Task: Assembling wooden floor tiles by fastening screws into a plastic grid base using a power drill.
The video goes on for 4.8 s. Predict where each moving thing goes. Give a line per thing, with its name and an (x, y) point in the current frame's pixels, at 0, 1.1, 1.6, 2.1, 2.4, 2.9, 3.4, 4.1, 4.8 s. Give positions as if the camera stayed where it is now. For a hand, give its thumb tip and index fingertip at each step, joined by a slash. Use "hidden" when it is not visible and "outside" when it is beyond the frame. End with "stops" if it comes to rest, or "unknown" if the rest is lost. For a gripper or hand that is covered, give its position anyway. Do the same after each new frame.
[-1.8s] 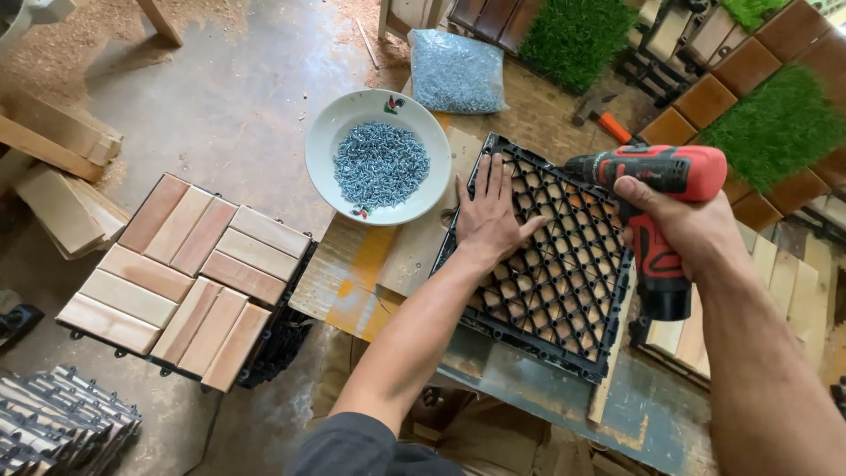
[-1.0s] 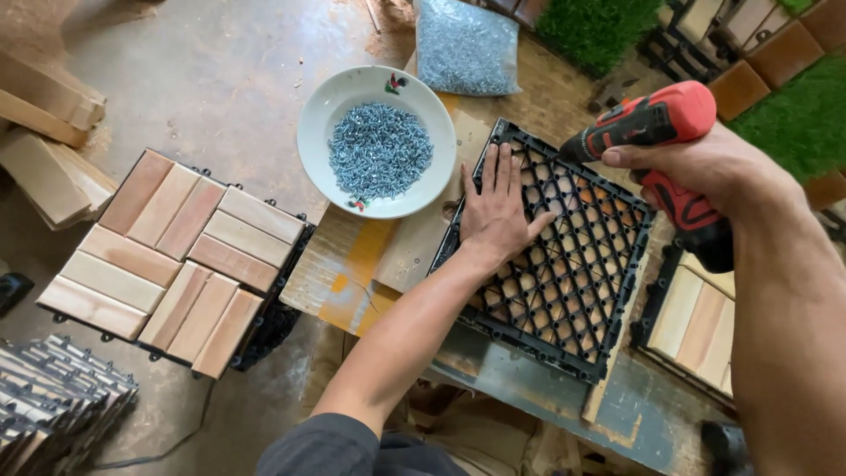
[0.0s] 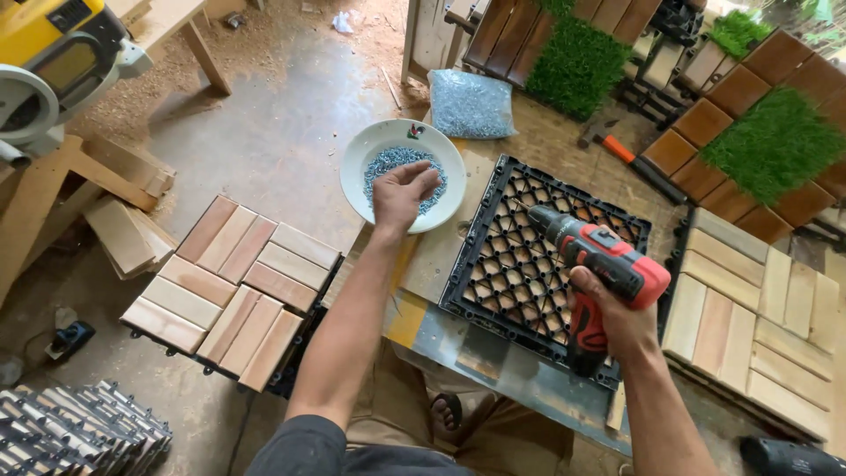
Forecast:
red and black cordless drill: (605, 264) (627, 269) (619, 278) (639, 216) (610, 173) (588, 141) (571, 141) (589, 249) (595, 292)
small silver screw: hidden (525, 196) (521, 205) (528, 178) (513, 172) hidden hidden hidden hidden
left hand: (440, 173)/(431, 165) (510, 193)/(520, 197) (513, 195)/(523, 203) (522, 198)/(516, 202) (539, 236)/(500, 197) (537, 233)/(501, 196) (523, 221)/(504, 195) (418, 188)/(416, 178) (487, 202)/(488, 200)
right hand: (556, 275)/(569, 267) (601, 287)/(634, 221) (591, 301)/(627, 238) (608, 241)/(609, 225) (580, 200)/(579, 190) (571, 180)/(568, 171) (567, 182)/(549, 162) (552, 272)/(560, 271) (539, 308)/(557, 301)

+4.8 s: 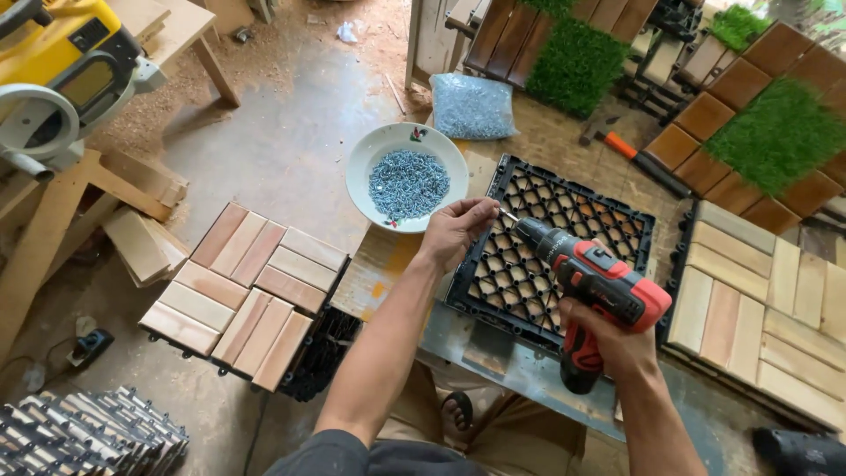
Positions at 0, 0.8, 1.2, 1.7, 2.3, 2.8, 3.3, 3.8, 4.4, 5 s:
red and black cordless drill: (598, 284) (613, 297) (608, 285) (591, 216) (564, 178) (566, 204) (592, 291) (594, 308) (602, 265) (568, 219)
small silver screw: (501, 210) (518, 217) (512, 225) (497, 211) hidden hidden hidden hidden hidden hidden
small silver screw: hidden hidden hidden hidden hidden hidden (453, 197) (497, 225) (491, 238) (485, 231)
left hand: (489, 202)/(490, 200) (509, 201)/(514, 214) (506, 214)/(516, 233) (506, 252)/(485, 226) (506, 253)/(486, 226) (425, 204)/(412, 197) (462, 202)/(458, 186) (487, 217)/(495, 222) (486, 240)/(477, 227) (493, 252)/(485, 235)
right hand: (544, 302)/(560, 295) (558, 317)/(577, 296) (582, 310)/(600, 244) (567, 245)/(562, 218) (560, 214)/(551, 199) (558, 244)/(548, 207) (542, 310)/(560, 301) (541, 327)/(559, 315) (576, 293)/(578, 284) (554, 256)/(554, 244)

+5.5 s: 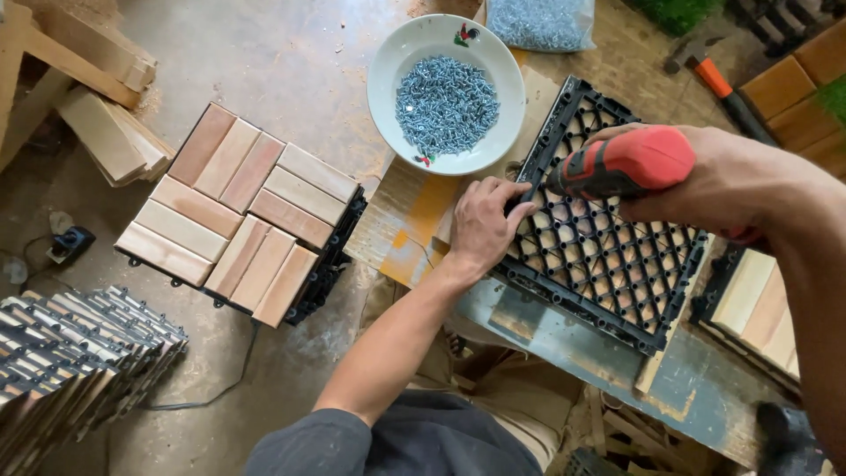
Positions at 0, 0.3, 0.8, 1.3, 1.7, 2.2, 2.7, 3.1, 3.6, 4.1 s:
red and black cordless drill: (627, 168) (626, 173) (699, 274) (670, 317) (662, 316) (657, 325) (698, 246) (691, 245) (668, 231) (645, 202)
small silver screw: hidden hidden hidden (448, 111) (535, 186) (542, 210) (561, 210) (540, 218) (537, 218) hidden
left hand: (533, 208)/(525, 186) (486, 142)/(481, 131) (453, 118)/(440, 120) (454, 113)/(449, 104) (523, 171)/(525, 185) (538, 198)/(543, 210) (527, 220)/(514, 200) stops
right hand: (632, 217)/(588, 150) (626, 230)/(594, 164) (654, 303)/(669, 265) (616, 332)/(631, 323) (589, 326)/(615, 311) (620, 346)/(653, 273) (649, 276)/(654, 255) (642, 281)/(637, 255) (630, 268)/(634, 258) (627, 249)/(607, 213)

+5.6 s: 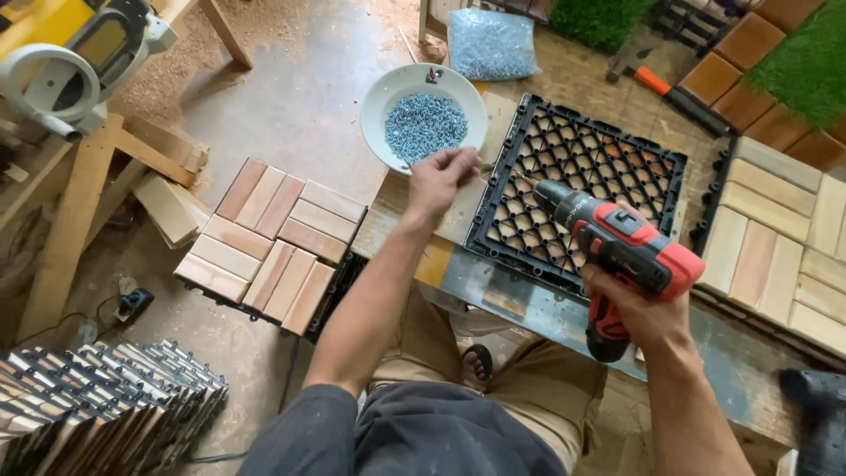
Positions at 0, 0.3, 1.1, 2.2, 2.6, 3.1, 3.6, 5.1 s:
red and black cordless drill: (627, 251) (628, 262) (693, 260) (629, 222) (635, 222) (698, 253) (698, 273) (640, 158)
small silver screw: (484, 165) (517, 183) (572, 231) hidden hidden hidden hidden hidden
small silver screw: hidden hidden hidden hidden hidden (523, 162) (579, 197) hidden
left hand: (473, 157)/(477, 156) (505, 174)/(511, 180) (565, 262)/(553, 194) (530, 197)/(529, 171) (428, 146)/(425, 147) (518, 168)/(517, 158) (570, 191)/(577, 185) (566, 215)/(542, 161)
right hand: (586, 271)/(594, 255) (588, 282)/(614, 220) (664, 287)/(657, 257) (643, 258)/(594, 205) (649, 266)/(611, 222) (659, 277)/(664, 257) (656, 292)/(665, 279) (645, 197)/(607, 173)

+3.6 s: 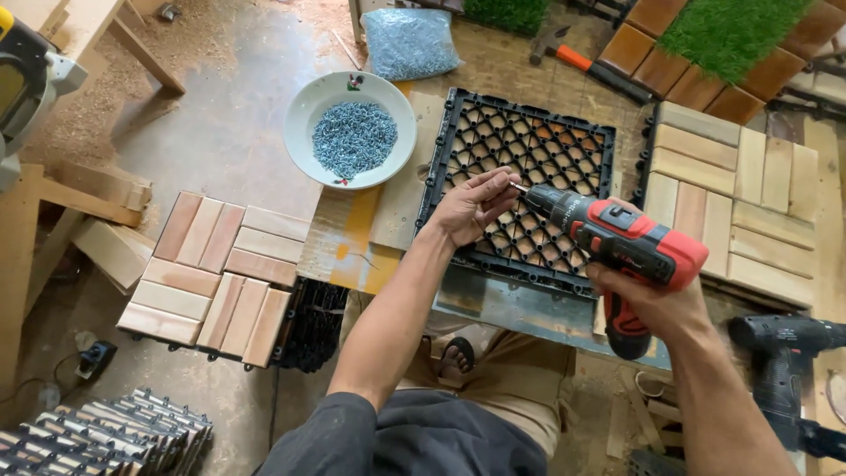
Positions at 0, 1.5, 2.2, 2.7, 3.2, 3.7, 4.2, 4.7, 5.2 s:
red and black cordless drill: (628, 245) (559, 139) (556, 145) (561, 161) (585, 154) (649, 215) (671, 230) (625, 189) (604, 167)
small silver screw: hidden hidden hidden (489, 156) (496, 169) (526, 160) (549, 189) (532, 195) hidden
left hand: (504, 179)/(511, 171) (506, 203)/(476, 151) (351, 140)/(350, 141) (479, 159)/(481, 147) (494, 159)/(491, 156) (516, 148)/(522, 161) (530, 162)/(525, 193) (539, 232)/(504, 152) (537, 232)/(504, 154)
right hand: (593, 269)/(600, 254) (568, 178)/(532, 158) (560, 183)/(559, 168) (550, 208)/(561, 184) (572, 193)/(582, 181) (611, 237)/(625, 227) (642, 261)/(638, 236) (611, 228)/(600, 181) (606, 205)/(581, 184)

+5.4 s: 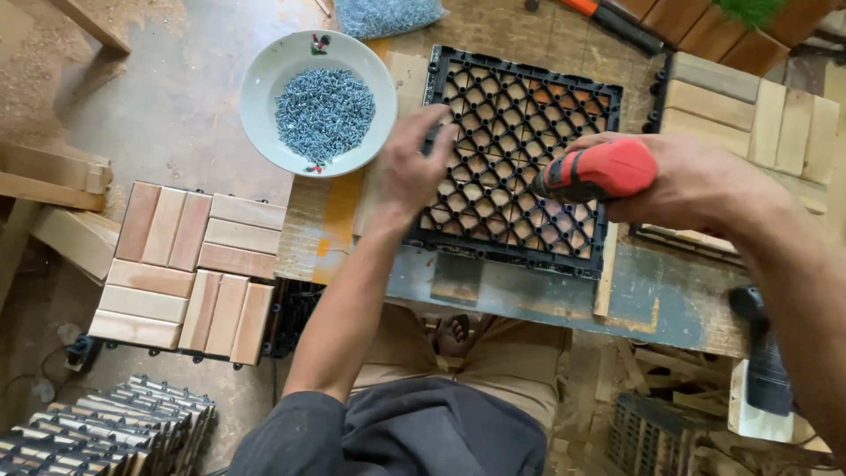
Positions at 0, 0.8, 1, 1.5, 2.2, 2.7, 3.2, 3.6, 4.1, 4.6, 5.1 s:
red and black cordless drill: (599, 173) (702, 216) (696, 234) (707, 282) (728, 255) (697, 185) (675, 157) (645, 155) (693, 193) (646, 216) (643, 242)
small silver screw: hidden hidden (507, 140) (576, 178) (598, 196) (582, 179) hidden hidden hidden hidden hidden
small silver screw: hidden hidden hidden hidden hidden hidden hidden hidden hidden (520, 139) (536, 154)
left hand: (454, 131)/(450, 105) (364, 109)/(352, 102) (507, 138)/(501, 143) (564, 164)/(572, 172) (571, 168)/(556, 161) (574, 219)/(534, 142) (563, 209)/(537, 148) (335, 117)/(309, 110) (343, 96)/(340, 99) (511, 124)/(514, 136) (530, 141)/(535, 155)
right hand: (618, 214)/(563, 169) (666, 254)/(681, 182) (654, 265)/(691, 180) (653, 299)/(660, 288) (686, 286)/(693, 264) (666, 224)/(653, 183) (668, 204)/(660, 191) (658, 209)/(621, 159) (653, 228)/(662, 210) (599, 240)/(609, 209) (626, 269)/(646, 196)

